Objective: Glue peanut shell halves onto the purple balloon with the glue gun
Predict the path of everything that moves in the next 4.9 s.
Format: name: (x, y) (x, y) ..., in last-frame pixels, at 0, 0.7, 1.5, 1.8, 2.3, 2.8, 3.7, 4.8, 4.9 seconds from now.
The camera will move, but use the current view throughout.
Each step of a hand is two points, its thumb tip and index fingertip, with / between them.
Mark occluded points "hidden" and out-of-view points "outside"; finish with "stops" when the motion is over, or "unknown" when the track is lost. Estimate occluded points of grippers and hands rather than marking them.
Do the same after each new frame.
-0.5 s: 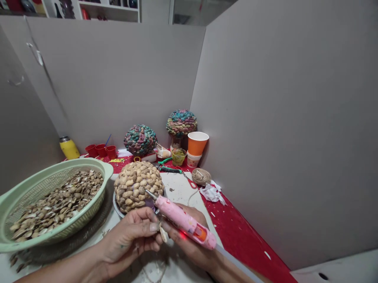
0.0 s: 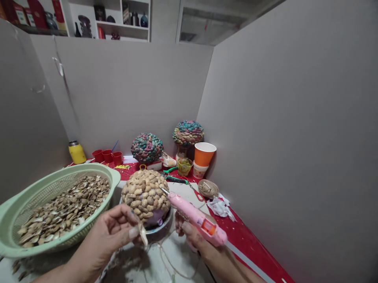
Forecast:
pink glue gun: (196, 218) (168, 250) (169, 252) (169, 252) (169, 251) (169, 249) (170, 248) (170, 251) (171, 251)
peanut shell half: (142, 233) (137, 225) (137, 224) (137, 224) (137, 224) (137, 223) (138, 222) (136, 217) (136, 217)
left hand: (141, 227)/(136, 225) (134, 221)/(129, 216) (137, 222)/(130, 217) (137, 222)/(130, 216) (138, 223)/(130, 217) (137, 223)/(130, 216) (134, 219)/(127, 211) (130, 216)/(124, 210) (130, 215)/(124, 209)
right hand: (183, 222)/(175, 226) (167, 275)/(170, 261) (165, 271)/(177, 265) (163, 270)/(176, 266) (163, 269)/(176, 265) (162, 264)/(174, 263) (164, 257)/(175, 263) (164, 260)/(179, 267) (163, 261)/(179, 267)

